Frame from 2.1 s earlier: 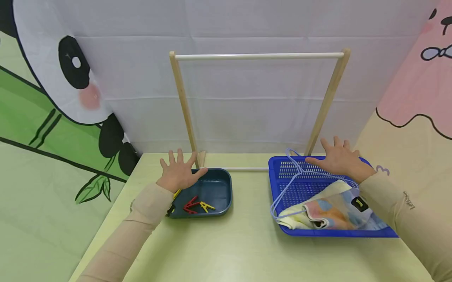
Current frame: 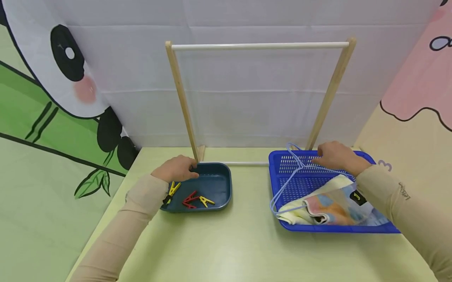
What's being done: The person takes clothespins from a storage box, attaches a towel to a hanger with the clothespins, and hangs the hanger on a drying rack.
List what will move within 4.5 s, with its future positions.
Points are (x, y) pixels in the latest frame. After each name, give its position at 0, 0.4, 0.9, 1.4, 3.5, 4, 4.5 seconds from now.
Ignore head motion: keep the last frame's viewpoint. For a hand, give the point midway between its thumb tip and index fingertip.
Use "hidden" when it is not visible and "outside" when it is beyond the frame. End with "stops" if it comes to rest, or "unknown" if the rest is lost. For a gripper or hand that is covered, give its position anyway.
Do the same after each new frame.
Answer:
left hand: (192, 172) (193, 180) (192, 189) (192, 194) (193, 195) (193, 195) (191, 192)
right hand: (308, 160) (304, 163) (301, 165) (298, 167) unknown

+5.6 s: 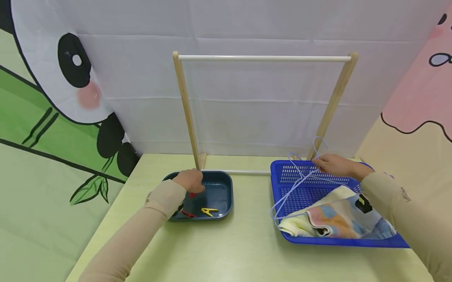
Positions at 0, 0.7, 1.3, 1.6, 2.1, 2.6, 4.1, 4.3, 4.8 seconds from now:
light blue wire hanger: (316, 170) (323, 164) (329, 155) (332, 148) (335, 140) (339, 132) (337, 114) (337, 111) (325, 118)
pastel polka-dot towel: (346, 218) (350, 215) (350, 211) (349, 208) (347, 206) (350, 201) (347, 183) (345, 179) (339, 181)
red clothespin: (193, 194) (194, 187) (203, 172) (204, 171) (208, 171) (214, 167) (232, 148) (240, 147) (261, 150)
left hand: (194, 189) (195, 181) (199, 176) (201, 175) (207, 170) (214, 167) (229, 153) (235, 150) (256, 151)
right hand: (310, 166) (315, 160) (321, 149) (323, 143) (326, 136) (330, 125) (334, 111) (334, 108) (322, 113)

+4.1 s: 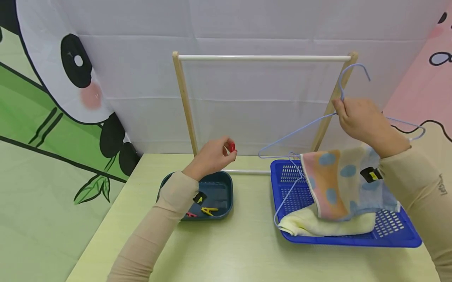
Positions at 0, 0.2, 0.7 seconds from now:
light blue wire hanger: (336, 114) (336, 110) (325, 117)
red clothespin: (232, 147) (240, 147) (261, 149)
left hand: (229, 152) (235, 150) (255, 151)
right hand: (333, 110) (333, 107) (322, 113)

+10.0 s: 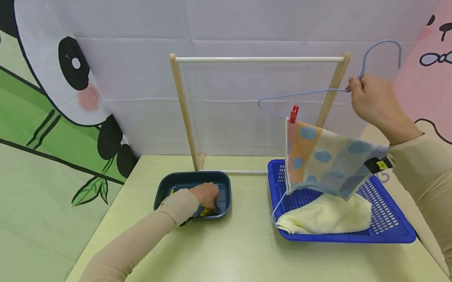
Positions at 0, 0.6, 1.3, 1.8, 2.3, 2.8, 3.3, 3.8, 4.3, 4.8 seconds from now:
light blue wire hanger: (350, 90) (337, 102) (321, 118) (317, 122) (321, 116) (328, 109) (336, 100) (326, 108) (317, 116) (310, 121)
pastel polka-dot towel: (328, 160) (322, 166) (311, 173) (308, 174) (310, 172) (312, 169) (314, 165) (304, 167) (297, 171) (294, 174)
red clothespin: (294, 114) (286, 123) (276, 133) (273, 134) (275, 129) (278, 122) (281, 114) (275, 120) (269, 126) (264, 130)
yellow clothespin: (206, 211) (206, 199) (213, 188) (219, 182) (229, 176) (234, 175) (240, 171) (248, 169) (255, 168) (265, 171)
left hand: (210, 207) (208, 196) (212, 185) (217, 179) (226, 174) (231, 173) (236, 170) (243, 167) (250, 166) (261, 170)
right hand: (343, 84) (327, 98) (313, 118) (309, 120) (312, 113) (319, 105) (325, 99) (317, 106) (307, 114) (300, 119)

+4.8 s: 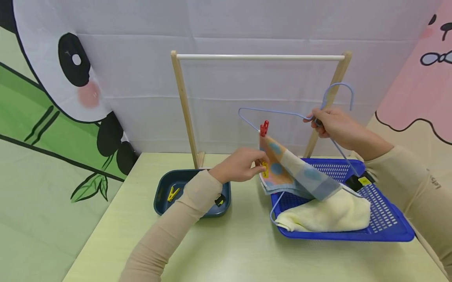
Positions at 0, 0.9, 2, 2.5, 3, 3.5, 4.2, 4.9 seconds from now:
light blue wire hanger: (311, 119) (301, 127) (294, 129) (294, 128) (288, 127) (289, 127) stops
pastel polka-dot towel: (294, 172) (298, 179) (302, 185) (301, 188) (299, 188) (265, 161) stops
red clothespin: (264, 128) (257, 135) (252, 139) stops
yellow clothespin: (265, 169) (283, 175) (297, 179) (304, 181) (307, 181) (311, 183) (314, 183) (316, 181)
left hand: (261, 168) (277, 173) (293, 177) (298, 178) (304, 178) (309, 180) (311, 183) (312, 183)
right hand: (300, 117) (291, 123) (286, 125) (285, 124) (279, 122) (280, 121) (281, 121) (283, 120)

